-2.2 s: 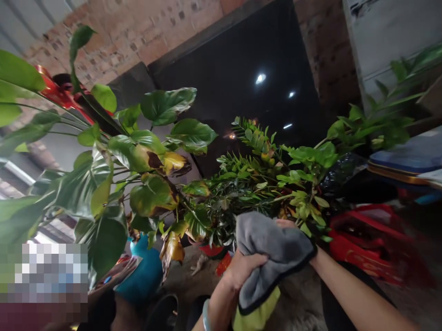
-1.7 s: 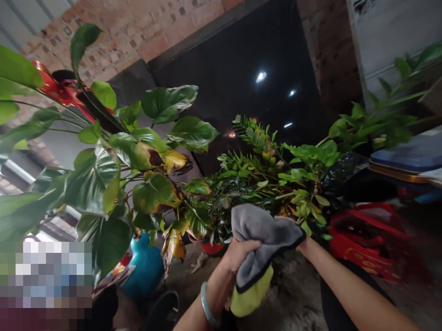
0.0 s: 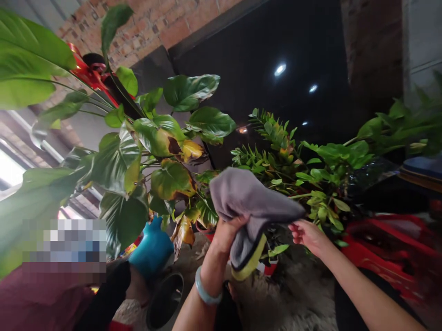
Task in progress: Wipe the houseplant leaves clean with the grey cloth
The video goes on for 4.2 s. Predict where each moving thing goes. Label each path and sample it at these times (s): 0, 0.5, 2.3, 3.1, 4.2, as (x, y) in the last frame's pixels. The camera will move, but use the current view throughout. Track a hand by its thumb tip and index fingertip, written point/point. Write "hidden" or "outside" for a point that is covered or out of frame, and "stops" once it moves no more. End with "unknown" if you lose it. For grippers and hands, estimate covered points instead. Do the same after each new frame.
grey and yellow cloth: (247, 210) (265, 230) (238, 202) (257, 276) hidden
left hand: (250, 215)/(243, 206) (265, 235)/(255, 216) (244, 210)/(233, 205) (245, 273)/(235, 252) unknown

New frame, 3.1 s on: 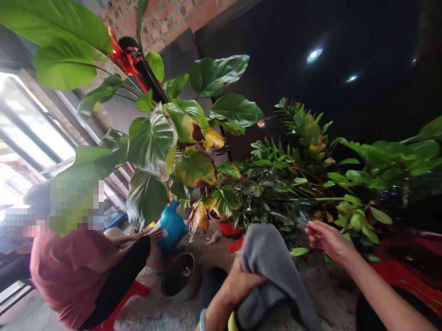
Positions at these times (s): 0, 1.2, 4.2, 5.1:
grey and yellow cloth: (271, 271) hidden hidden (234, 232)

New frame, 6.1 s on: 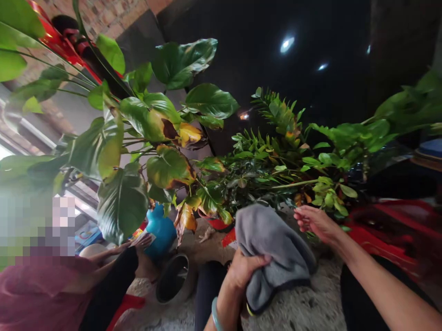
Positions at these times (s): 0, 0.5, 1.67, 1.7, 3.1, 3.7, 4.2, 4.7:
grey and yellow cloth: (272, 252) (285, 248) (283, 245) (279, 234) (230, 228) (226, 241) (221, 225) (220, 216)
left hand: (269, 255)/(260, 237) (284, 238)/(272, 224) (281, 255)/(269, 227) (274, 244)/(263, 220) (231, 230)/(224, 223) (227, 235)/(222, 229) (224, 228)/(219, 223) (219, 221)/(218, 221)

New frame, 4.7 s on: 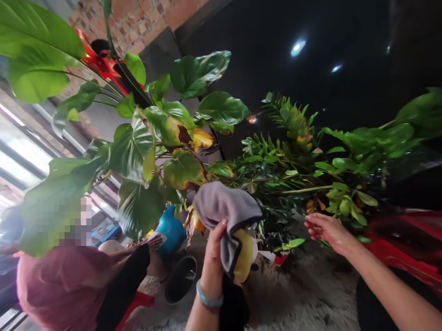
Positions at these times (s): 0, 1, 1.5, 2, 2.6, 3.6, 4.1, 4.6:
grey and yellow cloth: (230, 219) (264, 192) (277, 228) (287, 259) (291, 247) (269, 264) (257, 263) (237, 233)
left hand: (229, 223)/(227, 223) (272, 204)/(260, 194) (277, 239)/(266, 219) (284, 269)/(272, 237) (289, 255)/(279, 228) (263, 266)/(255, 243) (252, 258)/(247, 245) (241, 230)/(235, 227)

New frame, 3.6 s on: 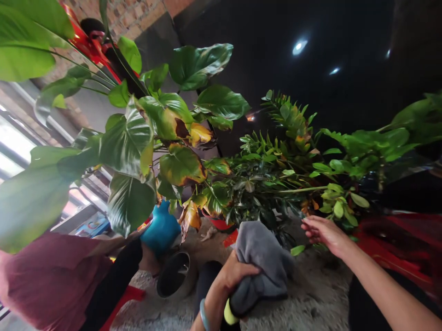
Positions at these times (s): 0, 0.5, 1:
grey and yellow cloth: (262, 261) (251, 259) (232, 230)
left hand: (256, 263)/(249, 240) (246, 255)/(241, 242) (236, 228)/(230, 224)

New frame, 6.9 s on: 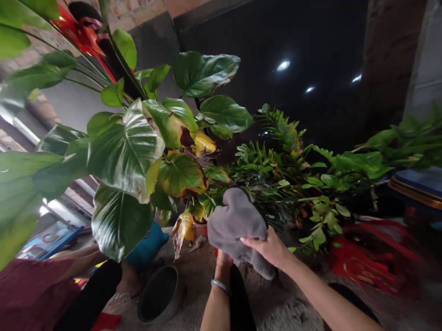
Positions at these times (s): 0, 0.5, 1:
grey and yellow cloth: (239, 228) (251, 226) hidden
right hand: (243, 242)/(242, 236) (256, 234)/(254, 225) unknown

